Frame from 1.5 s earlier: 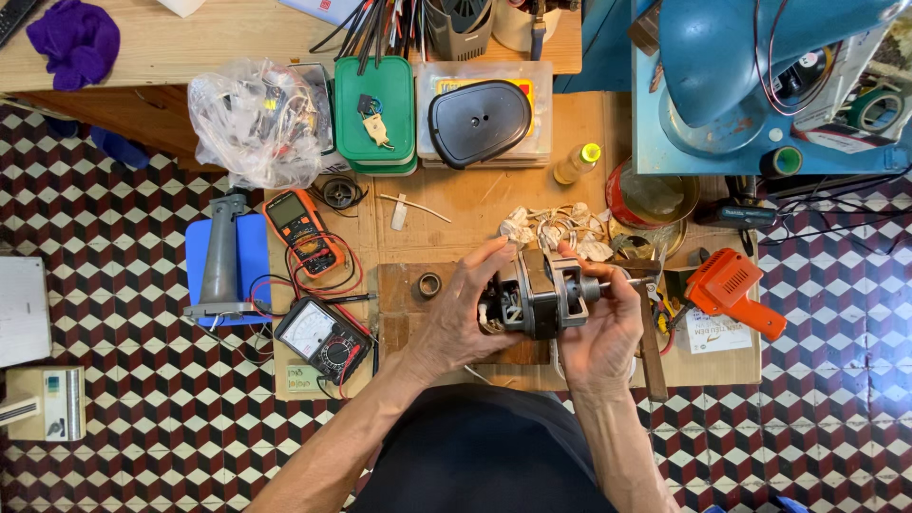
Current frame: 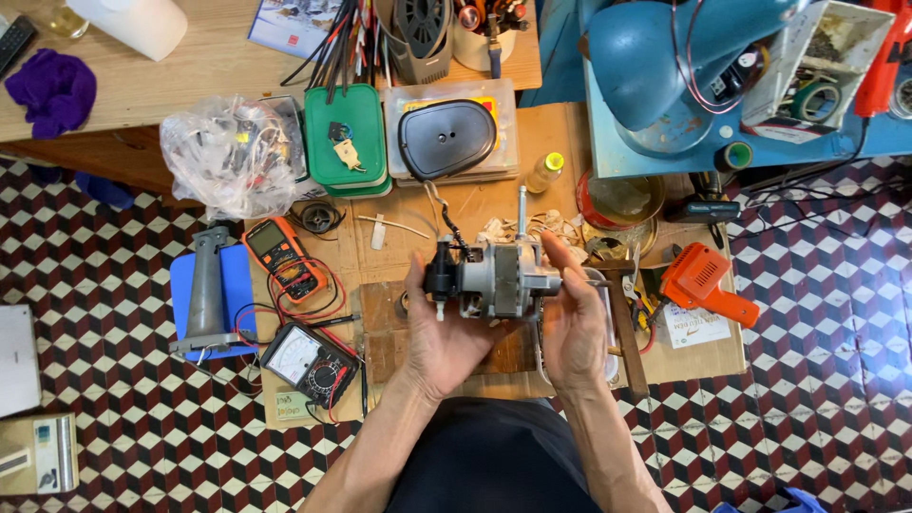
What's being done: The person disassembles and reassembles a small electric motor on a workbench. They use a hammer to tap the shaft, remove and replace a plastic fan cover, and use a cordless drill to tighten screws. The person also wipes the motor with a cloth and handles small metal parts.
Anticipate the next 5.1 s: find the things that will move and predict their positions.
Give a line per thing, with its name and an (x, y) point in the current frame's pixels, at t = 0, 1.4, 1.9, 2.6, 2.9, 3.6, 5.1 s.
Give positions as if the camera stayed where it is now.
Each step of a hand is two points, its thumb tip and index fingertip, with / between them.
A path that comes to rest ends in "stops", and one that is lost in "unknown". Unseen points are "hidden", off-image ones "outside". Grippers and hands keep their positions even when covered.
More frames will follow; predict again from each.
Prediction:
small electric fan motor: (492, 279) (451, 262) (446, 271) (441, 271) (441, 270) (458, 283) (465, 281)
hammer with wooden handle: (624, 331) (630, 338) (597, 349) (594, 354) (594, 350) hidden (601, 349)
left hand: (410, 260)/(489, 252) (382, 256)/(449, 248) (378, 269)/(436, 256) (376, 264)/(433, 254) (374, 263)/(429, 255) (387, 269)/(458, 265) (398, 254)/(466, 255)
right hand: (572, 275)/(551, 238) (627, 300)/(618, 301) (592, 305)/(597, 272) (586, 309)/(596, 276) (584, 309)/(594, 277) (548, 290)/(538, 288) (556, 296)/(546, 305)

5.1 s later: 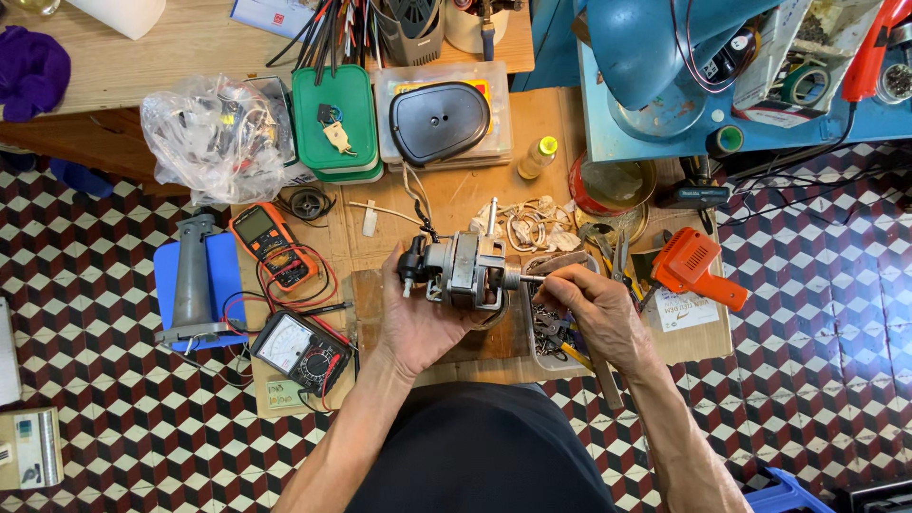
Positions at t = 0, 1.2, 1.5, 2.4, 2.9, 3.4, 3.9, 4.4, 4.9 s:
small electric fan motor: (462, 271) (481, 221) (494, 208) (498, 196) (493, 198) (487, 205) (490, 207) (484, 208) (482, 214)
left hand: (394, 246)/(462, 245) (413, 197)/(481, 201) (426, 182)/(494, 186) (432, 175)/(495, 178) (427, 177)/(493, 186) (421, 189)/(491, 198) (420, 190)/(487, 194) stops
right hand: (552, 284)/(542, 294) (583, 230)/(573, 256) (593, 210)/(580, 235) (601, 183)/(590, 217) (593, 188)/(579, 220) (585, 198)/(574, 229) (583, 190)/(594, 232) (582, 194)/(577, 232) (571, 203)/(590, 244)

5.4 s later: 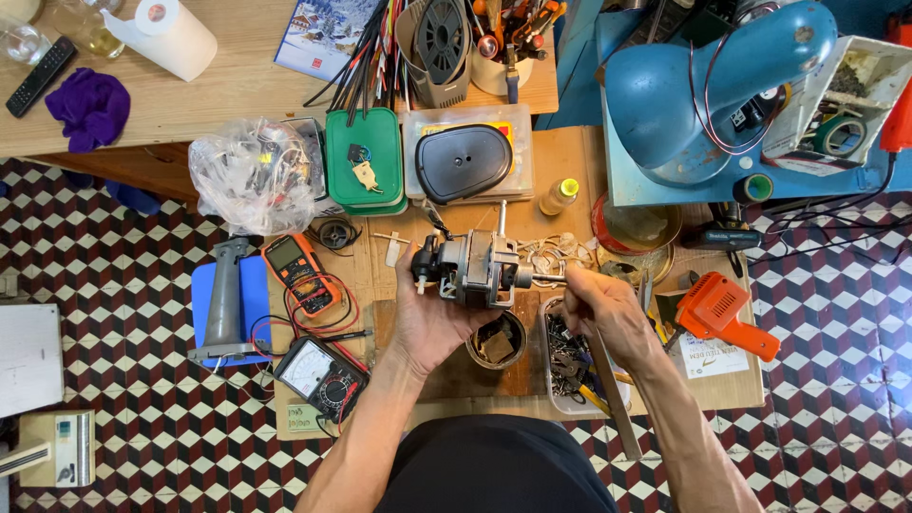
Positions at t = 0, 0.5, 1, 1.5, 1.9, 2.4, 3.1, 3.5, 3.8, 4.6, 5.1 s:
small electric fan motor: (475, 266) (472, 267) (470, 267) (467, 276) (452, 298) (255, 391) (325, 398) (387, 350) (403, 356) (393, 355) (396, 348)
small metal ring sleeve: hidden hidden hidden hidden hidden (400, 332) (411, 330) (477, 367) (477, 354) (462, 337) (462, 337)
left hand: (406, 247)/(477, 249) (402, 247)/(474, 252) (402, 246)/(474, 249) (398, 250)/(472, 254) (381, 276)/(459, 277) (178, 424)/(231, 377) (337, 409)/(327, 374) (414, 371)/(376, 315) (427, 381)/(404, 322) stops
right hand: (575, 272)/(573, 311) (576, 264)/(578, 309) (572, 269)/(568, 312) (559, 300)/(551, 287) (553, 304)/(543, 337) (527, 314)/(515, 326) (413, 354)/(406, 322) (464, 379)/(490, 351) (471, 366)/(497, 341) (488, 342)/(488, 322) (502, 349)/(530, 331)

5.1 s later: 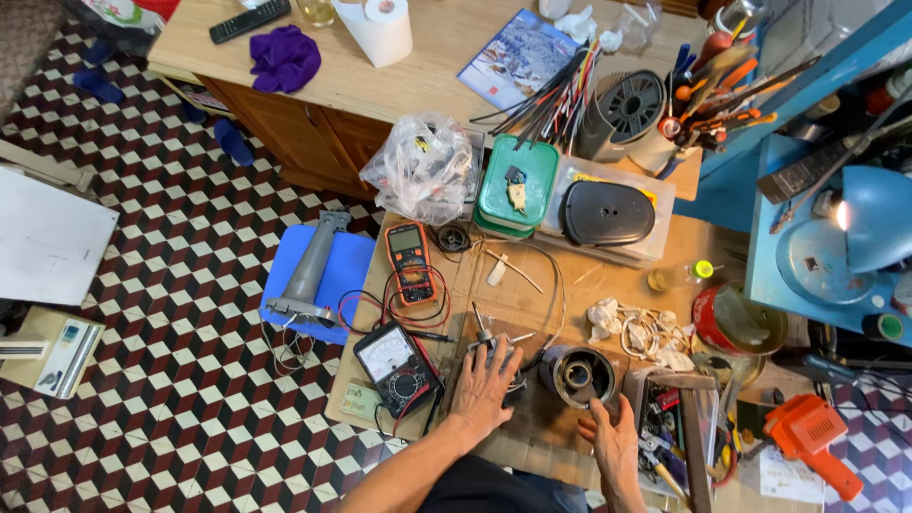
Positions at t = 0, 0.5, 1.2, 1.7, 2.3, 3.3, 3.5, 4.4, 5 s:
small electric fan motor: (496, 363) (510, 358) (542, 316) (551, 335) (562, 339) (564, 338) (571, 340) (659, 349) (663, 316)
left hand: (512, 411)/(518, 347) (529, 393)/(516, 324) (482, 302)/(529, 301) (495, 302)/(555, 313) (498, 312)/(558, 320) (498, 305)/(563, 315) (508, 307)/(566, 315) (652, 311)/(650, 306) (686, 315)/(651, 285)
right hand: (598, 401)/(620, 394) (612, 436)/(624, 427) (623, 378)/(589, 377) (661, 375)/(634, 380) (680, 370)/(657, 402) (668, 390)/(646, 406) (680, 386)/(663, 431) (657, 401)/(650, 343) (683, 357)/(653, 322)

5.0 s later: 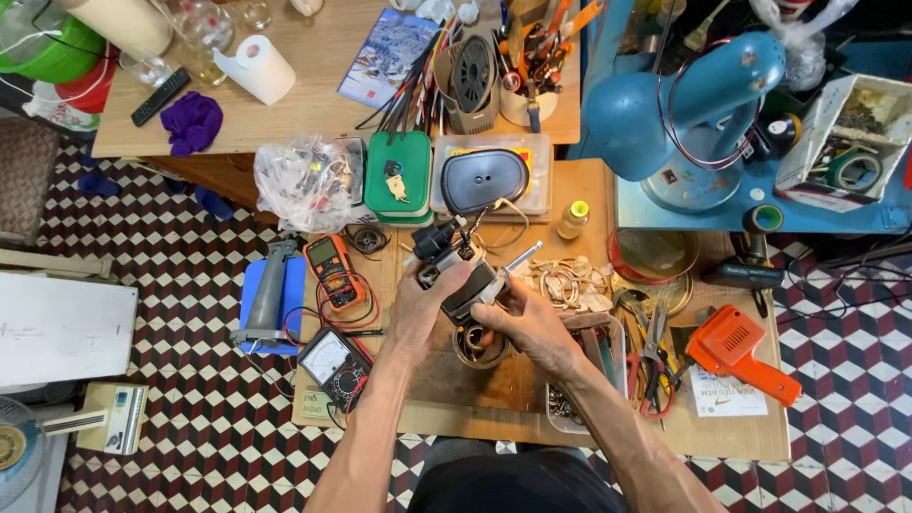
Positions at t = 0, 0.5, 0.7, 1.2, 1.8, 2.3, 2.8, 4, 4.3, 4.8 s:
small electric fan motor: (463, 274) (468, 257) (468, 253) (465, 258) (469, 258) (472, 264) (474, 268) (468, 279) (465, 288) (456, 303)
hammer with wooden handle: (596, 368) (596, 368) (596, 368) (596, 368) (596, 368) (596, 368) (596, 368) (596, 368) (598, 396) (583, 384)
left hand: (462, 268)/(459, 245) (466, 255)/(466, 237) (467, 252)/(467, 241) (459, 257)/(462, 239) (458, 261)/(470, 246) (462, 259)/(470, 251) (462, 255)/(466, 252) (434, 251)/(475, 258) (429, 263)/(477, 267) (420, 282)/(473, 281)
right hand: (476, 308)/(476, 280) (479, 296)/(486, 274) (473, 287)/(482, 258) (474, 289)/(484, 272) (479, 293)/(491, 266) (482, 293)/(492, 278) (496, 288)/(492, 281) (600, 266)/(588, 273) (571, 368)/(596, 348) (568, 344)/(567, 336)

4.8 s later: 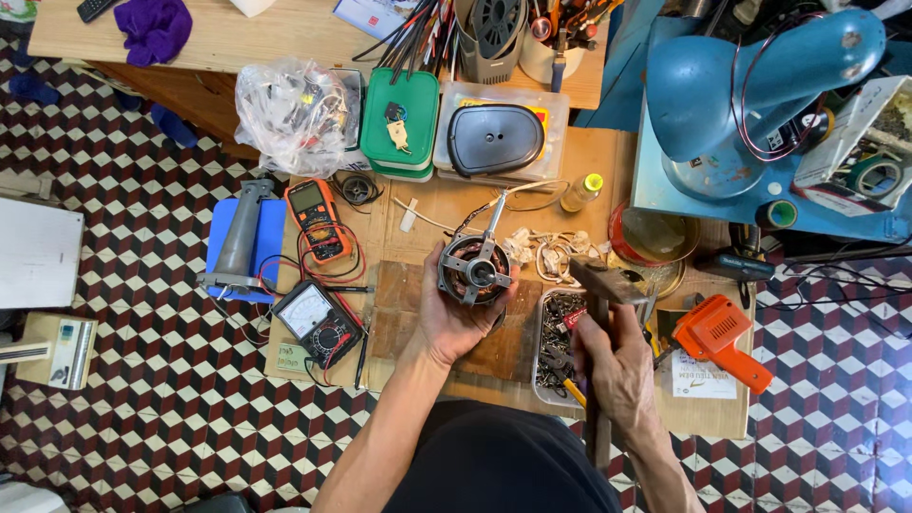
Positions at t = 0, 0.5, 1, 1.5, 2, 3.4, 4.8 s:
small electric fan motor: (473, 269) (481, 276) (488, 264) (483, 258) (479, 263) (490, 279) (454, 247)
hammer with wooden handle: (600, 363) (559, 315) (569, 340) (551, 356) (537, 349) (587, 383) hidden
left hand: (436, 244)/(493, 248) (446, 245)/(499, 253) (450, 238)/(498, 240) (442, 236)/(494, 237) (441, 240)/(482, 239) (471, 268)/(486, 261) (453, 255)/(465, 235)
right hand: (586, 322)/(582, 313) (536, 294)/(537, 267) (554, 322)/(560, 299) (529, 337)/(536, 303) (516, 332)/(524, 314) (582, 308)/(560, 324) (506, 299)/(530, 316)

